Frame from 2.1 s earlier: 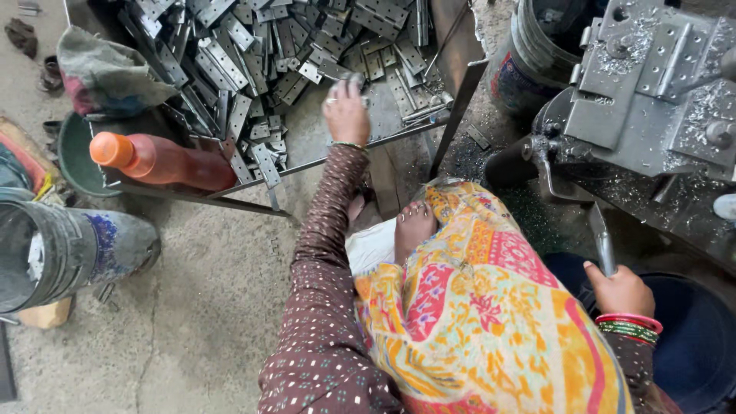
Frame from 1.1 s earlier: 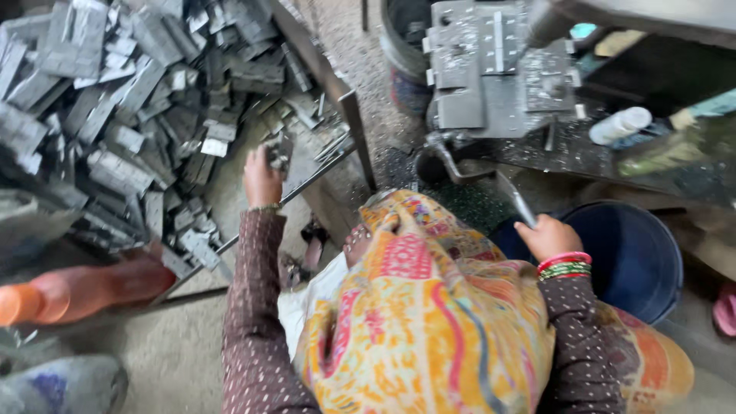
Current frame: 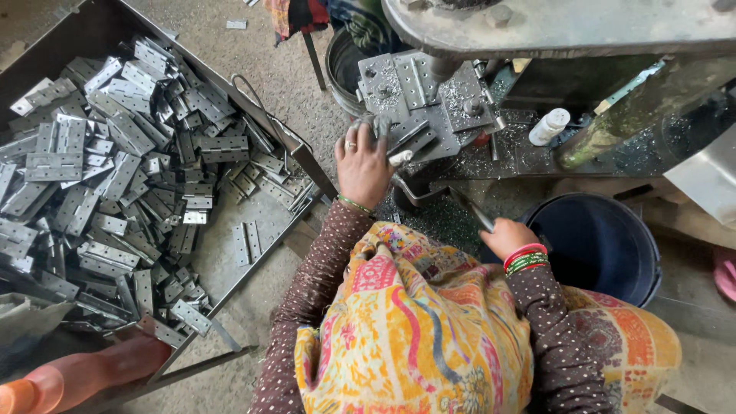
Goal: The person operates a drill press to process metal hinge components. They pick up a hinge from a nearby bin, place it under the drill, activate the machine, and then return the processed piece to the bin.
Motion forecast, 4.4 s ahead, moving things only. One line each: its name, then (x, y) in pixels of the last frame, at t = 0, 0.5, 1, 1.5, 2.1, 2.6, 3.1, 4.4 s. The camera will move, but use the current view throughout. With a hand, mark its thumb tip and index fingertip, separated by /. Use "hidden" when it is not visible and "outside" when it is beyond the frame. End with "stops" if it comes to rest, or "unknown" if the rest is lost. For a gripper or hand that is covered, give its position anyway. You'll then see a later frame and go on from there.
steel butt hinge: (416, 82) (412, 80) (411, 68) (407, 62) hidden hidden hidden hidden
steel butt hinge: (412, 140) (424, 124) (423, 112) (419, 103) (416, 90) (414, 93) (413, 76) (429, 135)
left hand: (397, 160)/(388, 123) (426, 153)/(422, 132) (427, 151)/(418, 130) (421, 133)/(415, 111) (415, 122)/(415, 108) (409, 128)/(414, 113) (413, 111)/(413, 106) (423, 175)/(410, 140)
right hand: (482, 233)/(496, 234) (482, 233)/(496, 232) (469, 237)/(482, 237) (472, 236)/(487, 237) (474, 234)/(492, 236) (472, 237)/(489, 241) (467, 234)/(481, 238) (471, 237)/(490, 240)

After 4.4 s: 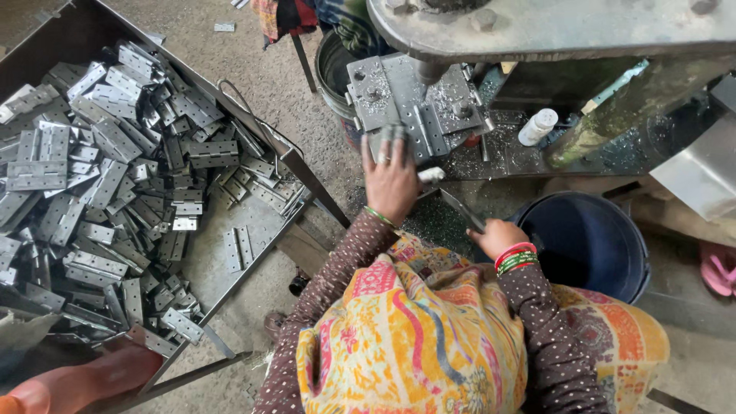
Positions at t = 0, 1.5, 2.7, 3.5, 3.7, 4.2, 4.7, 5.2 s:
metal press lever handle: (451, 200) (453, 199) (450, 201) (468, 196) (467, 195) (466, 196) (459, 198) (457, 200)
steel butt hinge: (423, 131) (414, 94) (403, 73) (407, 80) stops
steel butt hinge: (238, 248) (238, 248) (238, 248) (238, 248) (238, 248) (222, 254) (367, 139) (428, 141)
left hand: (418, 172)/(404, 137) (417, 140)/(413, 135) (410, 116)/(410, 114) (242, 228)/(232, 208) (234, 241)/(229, 224) (225, 249)/(220, 243) (338, 151)/(342, 122) (431, 182)/(428, 154)
right hand: (468, 232)/(488, 235) (464, 231)/(479, 232) (468, 229)/(484, 231) (481, 229)/(507, 235) (482, 231)/(508, 237) (479, 228)/(501, 232) (477, 232)/(496, 235) (476, 234)/(494, 234)

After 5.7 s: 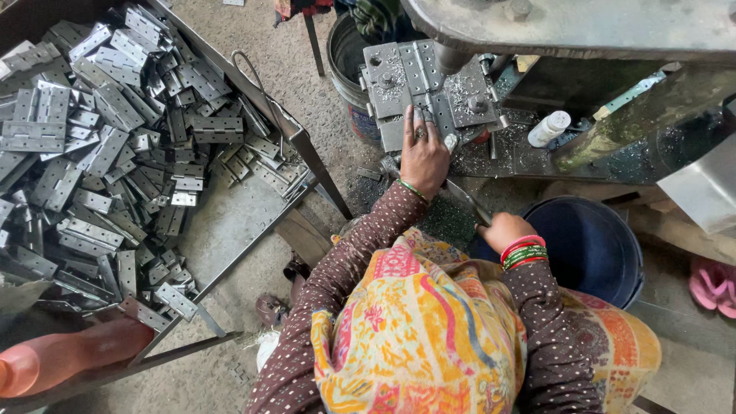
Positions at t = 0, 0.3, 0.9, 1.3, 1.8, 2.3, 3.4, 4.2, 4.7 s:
steel butt hinge: (421, 67) (419, 69) (412, 47) hidden hidden hidden hidden hidden hidden
steel butt hinge: (432, 115) (429, 116) (423, 93) (428, 105) (427, 100) (424, 91) (421, 64) (444, 134) (412, 113)
left hand: (434, 144)/(428, 122) (433, 142)/(426, 118) (428, 125)/(425, 108) (429, 130)/(426, 112) (428, 133)/(423, 117) (431, 123)/(423, 113) (419, 102)/(420, 101) (444, 164)/(445, 148) (435, 132)/(436, 116)
right hand: (478, 229)/(495, 231) (477, 229)/(494, 231) (477, 229)/(494, 231) (472, 232)/(489, 240) (479, 230)/(492, 234) (466, 227)/(480, 230) (470, 229)/(482, 234) (473, 227)/(495, 236) (474, 226)/(493, 232)

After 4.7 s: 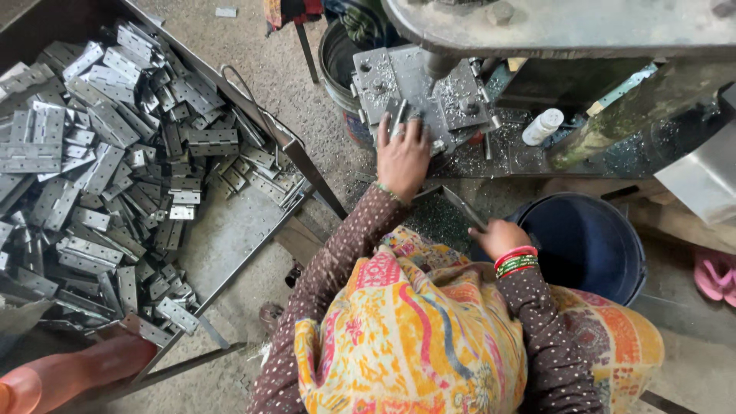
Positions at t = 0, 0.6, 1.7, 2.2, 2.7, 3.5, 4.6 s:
metal press lever handle: (453, 199) (453, 198) (453, 205) (450, 192) (451, 198) (467, 192) (467, 192)
steel butt hinge: (401, 120) (420, 115) (417, 99) (412, 84) (413, 86) (383, 79) (383, 79)
left hand: (426, 137)/(426, 121) (432, 142)/(420, 110) (420, 130)/(415, 113) (413, 121)/(410, 115) (419, 134)/(415, 126) (365, 179)/(357, 164) (227, 155)/(207, 148)

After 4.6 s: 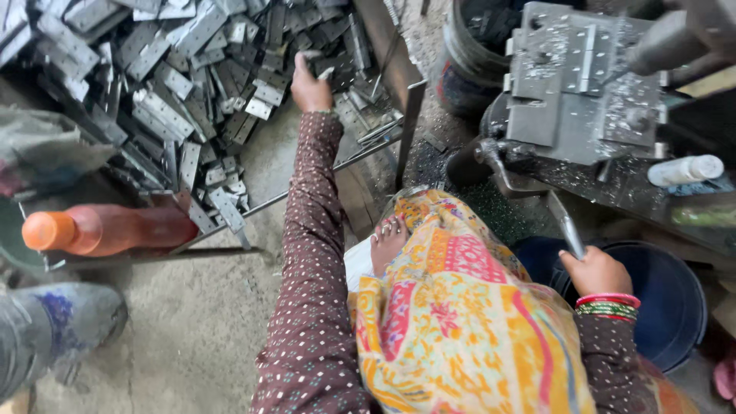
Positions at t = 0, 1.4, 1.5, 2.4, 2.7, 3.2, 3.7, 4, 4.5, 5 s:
metal press lever handle: (558, 210) (540, 214) (539, 213) (529, 210) (524, 212) (521, 219) (530, 206) (525, 218) (530, 212) (534, 213)
steel butt hinge: (587, 60) (577, 68) (577, 62) (575, 44) (583, 37) hidden hidden hidden hidden hidden
steel butt hinge: (319, 67) (564, 124) (562, 117) (564, 100) (572, 93) (568, 85) (570, 70) (580, 67) (564, 137) (579, 108)
left hand: (326, 72)/(310, 56) (548, 160)/(552, 139) (550, 150)/(556, 125) (551, 132)/(551, 115) (547, 142)/(548, 123) (546, 131)/(548, 118) (543, 126)/(544, 117) (549, 118)/(547, 116) (548, 174)/(555, 159) (591, 150)/(598, 133)
right hand: (562, 252)/(578, 260) (546, 258)/(560, 262) (547, 259)/(561, 263) (537, 255)/(551, 260) (523, 250)/(535, 256) (526, 254)/(537, 263) (537, 251)/(550, 259) (528, 248)/(538, 256) (538, 251)/(554, 264) (537, 252)/(553, 262)

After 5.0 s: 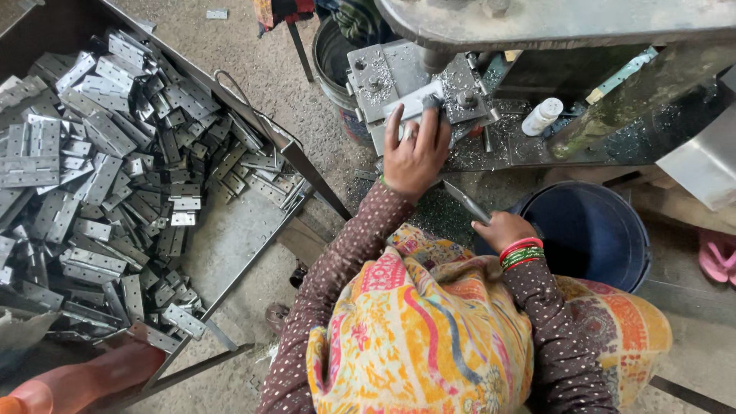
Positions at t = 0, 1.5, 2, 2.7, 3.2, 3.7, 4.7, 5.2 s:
metal press lever handle: (455, 193) (455, 193) (451, 204) (451, 199) (453, 194) (451, 197) (468, 183) (468, 182)
steel butt hinge: (414, 101) (421, 117) (416, 110) (412, 93) (408, 90) (409, 87) (408, 67) (408, 67)
left hand: (442, 128)/(438, 114) (436, 148)/(419, 130) (429, 140)/(416, 121) (421, 124)/(413, 108) (414, 128)/(415, 111) (415, 128)/(414, 113) (249, 190)/(227, 178) (204, 190)/(190, 183)
right hand: (473, 226)/(492, 228) (471, 227)/(492, 232) (466, 228)/(481, 232) (467, 226)/(481, 228) (475, 230)/(493, 232) (471, 228)/(487, 232) (482, 218)/(505, 219) (489, 220)/(515, 221)

